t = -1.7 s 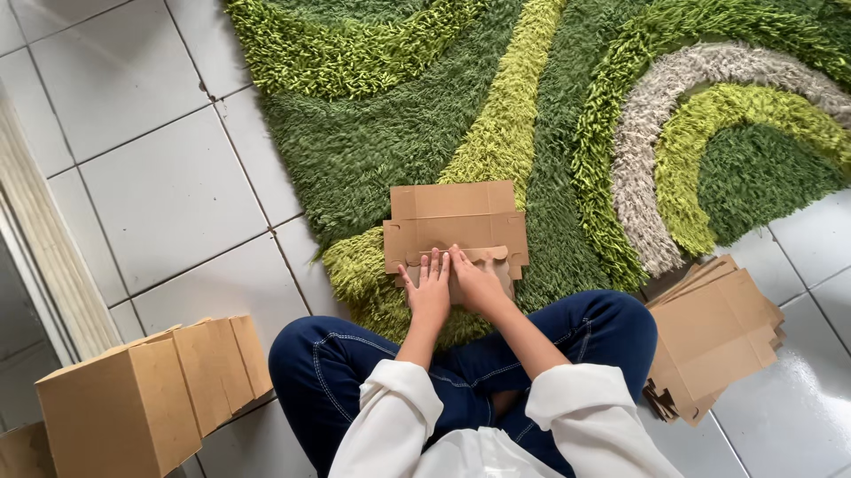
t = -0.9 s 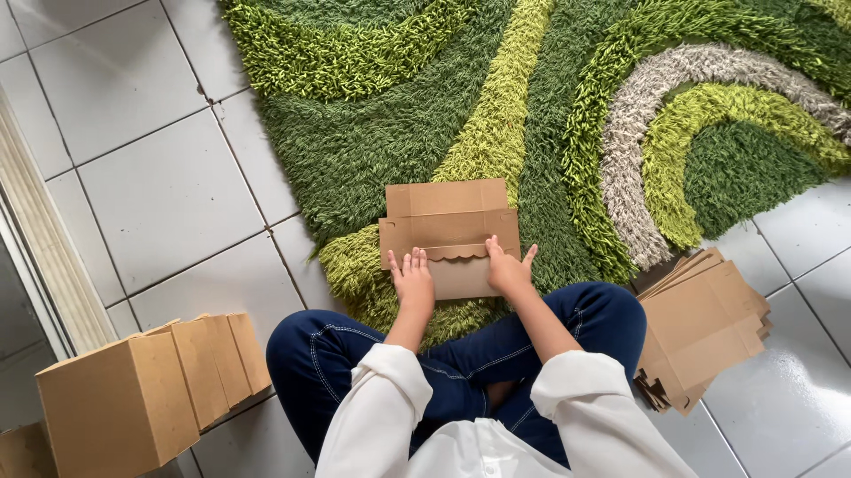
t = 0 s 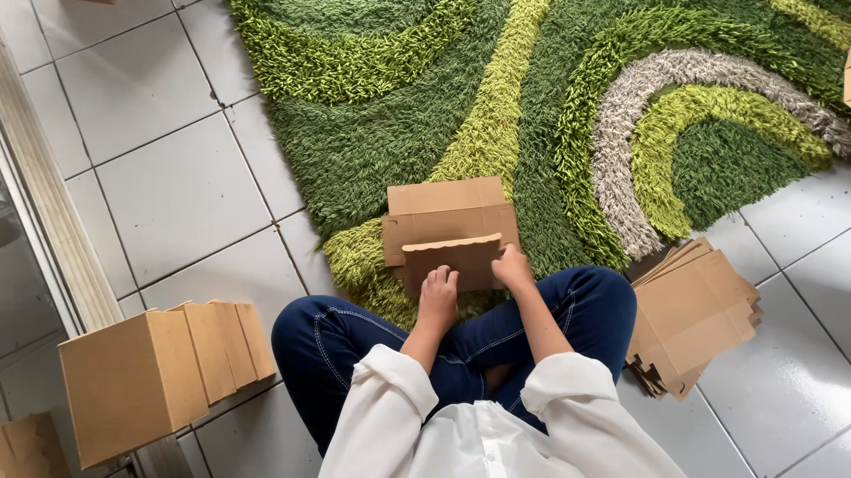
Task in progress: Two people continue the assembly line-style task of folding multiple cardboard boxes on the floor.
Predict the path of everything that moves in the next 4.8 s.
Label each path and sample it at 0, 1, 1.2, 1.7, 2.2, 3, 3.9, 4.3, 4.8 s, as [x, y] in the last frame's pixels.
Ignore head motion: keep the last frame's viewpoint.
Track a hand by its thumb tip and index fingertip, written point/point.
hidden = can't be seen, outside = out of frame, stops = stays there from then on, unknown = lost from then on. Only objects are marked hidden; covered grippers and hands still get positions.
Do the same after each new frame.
left hand: [447, 298]/[456, 276] [465, 298]/[478, 283] [464, 297]/[478, 282] [462, 296]/[475, 273] [458, 301]/[474, 270] [456, 299]/[475, 271] [422, 284]/[423, 256] [418, 287]/[411, 263] [436, 299]/[428, 266]
right hand: [497, 262]/[501, 254] [476, 278]/[479, 241] [476, 279]/[477, 242] [475, 269]/[480, 241] [479, 274]/[481, 249] [477, 294]/[478, 281] [464, 288]/[467, 259] stops

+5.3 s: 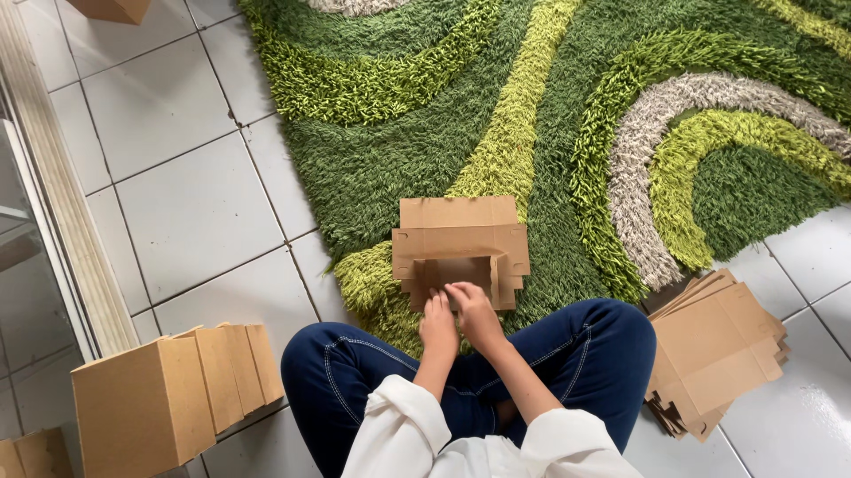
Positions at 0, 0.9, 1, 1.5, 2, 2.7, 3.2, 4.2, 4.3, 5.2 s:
left hand: [446, 322]/[441, 290] [434, 330]/[435, 305] [433, 332]/[435, 307] [436, 330]/[437, 307] [434, 330]/[432, 305] [441, 334]/[437, 303] [466, 330]/[483, 305] [471, 328]/[484, 307] [470, 327]/[484, 305] [469, 322]/[483, 298]
right hand: [460, 304]/[445, 285] [436, 298]/[428, 270] [435, 302]/[430, 275] [440, 326]/[433, 301] [444, 336]/[437, 314] [482, 309]/[486, 271] [489, 299]/[484, 273] [486, 308]/[485, 277] [486, 314]/[485, 284] [493, 302]/[499, 278]

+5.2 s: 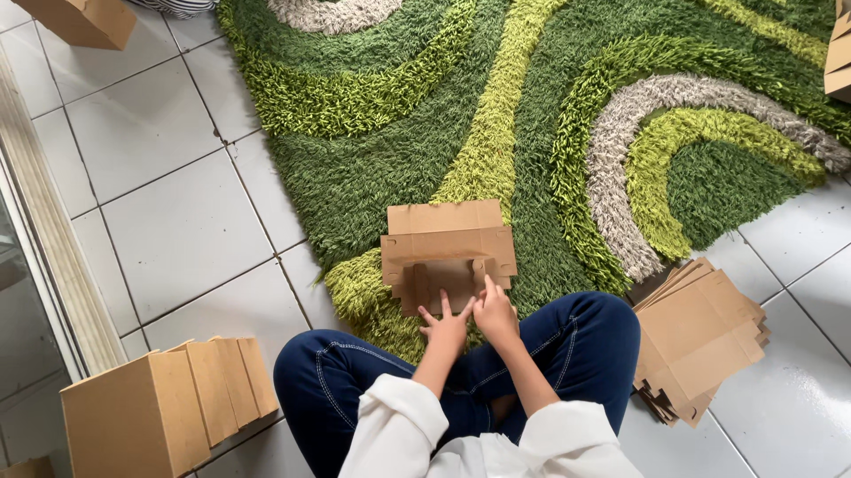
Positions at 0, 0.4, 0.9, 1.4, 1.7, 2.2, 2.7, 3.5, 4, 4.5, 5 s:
brown cardboard box blank with scalloped lid: [447, 256] [449, 258] [447, 254] [443, 240] [442, 238] [443, 241] [439, 243] [446, 249] stops
left hand: [460, 324]/[473, 300] [397, 286]/[402, 268] [411, 280]/[409, 261] [401, 268]/[398, 250] [409, 252]/[407, 253] [415, 266]/[413, 254] [411, 253]/[405, 252] [424, 256]/[421, 253] [422, 269]/[421, 263] [430, 268]/[428, 274] [440, 287]/[438, 278]
right hand: [482, 302]/[486, 278] [473, 287]/[491, 271] [469, 269]/[481, 253] [471, 242]/[488, 228] [467, 242]/[499, 224] [480, 242]/[484, 230] [492, 241]/[485, 235] [478, 246]/[478, 243] [469, 248]/[471, 240] [469, 258]/[476, 251] [462, 262]/[453, 238]

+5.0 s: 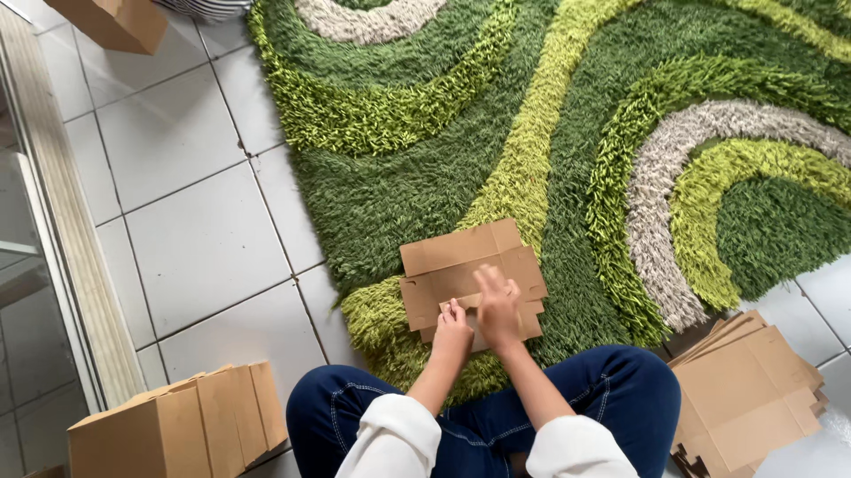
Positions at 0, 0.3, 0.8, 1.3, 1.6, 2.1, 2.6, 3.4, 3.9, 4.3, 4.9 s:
brown cardboard box blank with scalloped lid: [471, 283] [469, 282] [469, 284] [468, 291] [461, 291] [464, 260] [452, 272] [454, 270] [452, 271] [458, 256] [453, 255]
left hand: [459, 322]/[458, 312] [457, 327]/[459, 315] [456, 344]/[457, 321] [441, 346]/[435, 309] [450, 358]/[431, 333] [418, 303]/[419, 300] [363, 294]/[381, 277] [426, 308]/[395, 298] [421, 324]/[397, 291] [402, 305]/[396, 287] [413, 323]/[390, 310]
right hand: [485, 298]/[476, 272] [475, 322]/[459, 293] [492, 318]/[479, 291] [503, 334]/[520, 305] [520, 327]/[510, 306] [563, 306]/[558, 296] [508, 317]/[518, 300] [483, 329]/[497, 331] [536, 288]/[535, 272] [526, 301]/[527, 289] [493, 326]/[489, 307]

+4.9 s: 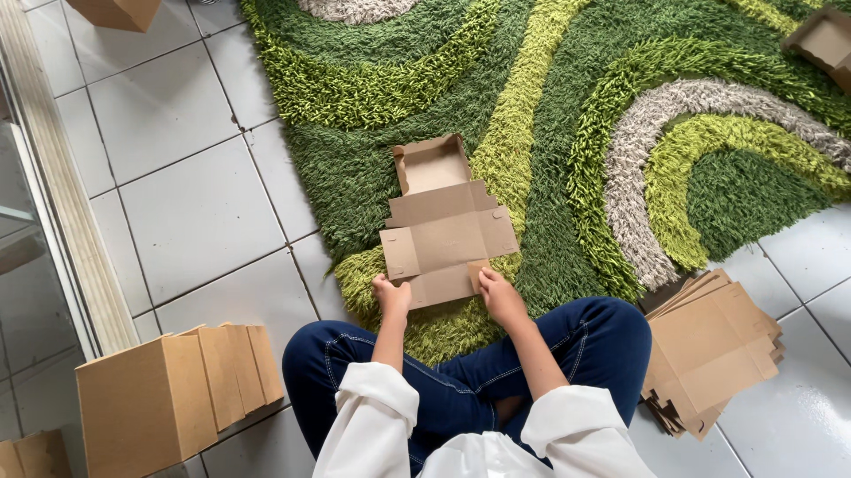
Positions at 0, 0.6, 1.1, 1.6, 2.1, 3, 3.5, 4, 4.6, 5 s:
left hand: [407, 288]/[384, 277] [457, 313]/[471, 281] [456, 316]/[471, 278] [458, 318]/[470, 279] [460, 306]/[471, 279] stops
right hand: [482, 288]/[479, 272] [488, 297]/[476, 279] [499, 289]/[490, 258] [492, 287]/[484, 259] [490, 293]/[484, 264] [489, 297]/[486, 269] [490, 299]/[486, 271] [491, 302]/[488, 276] stops

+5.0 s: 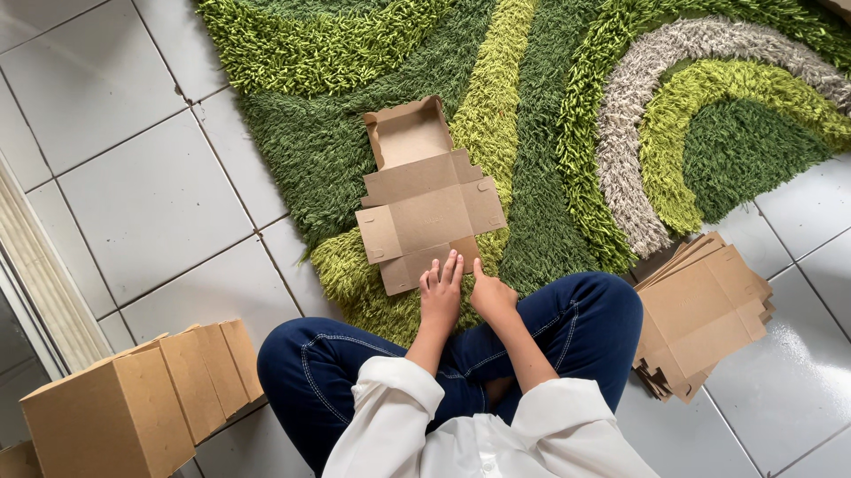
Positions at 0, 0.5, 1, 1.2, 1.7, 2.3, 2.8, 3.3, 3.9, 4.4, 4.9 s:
left hand: [450, 286]/[460, 258] [450, 286]/[461, 258] [450, 285]/[461, 257] [451, 285]/[461, 257] [453, 287]/[467, 260] [453, 285]/[467, 260] [454, 282]/[469, 260] [453, 284]/[466, 263] [455, 290]/[465, 270] [452, 306]/[463, 278] [450, 307]/[443, 271]
right hand: [483, 291]/[479, 261] [483, 291]/[479, 263] [484, 291]/[479, 268] [483, 291]/[478, 268] [484, 286]/[483, 254] [475, 268]/[470, 238] [481, 286]/[479, 260] [481, 295]/[486, 275] [473, 307]/[460, 266] stops

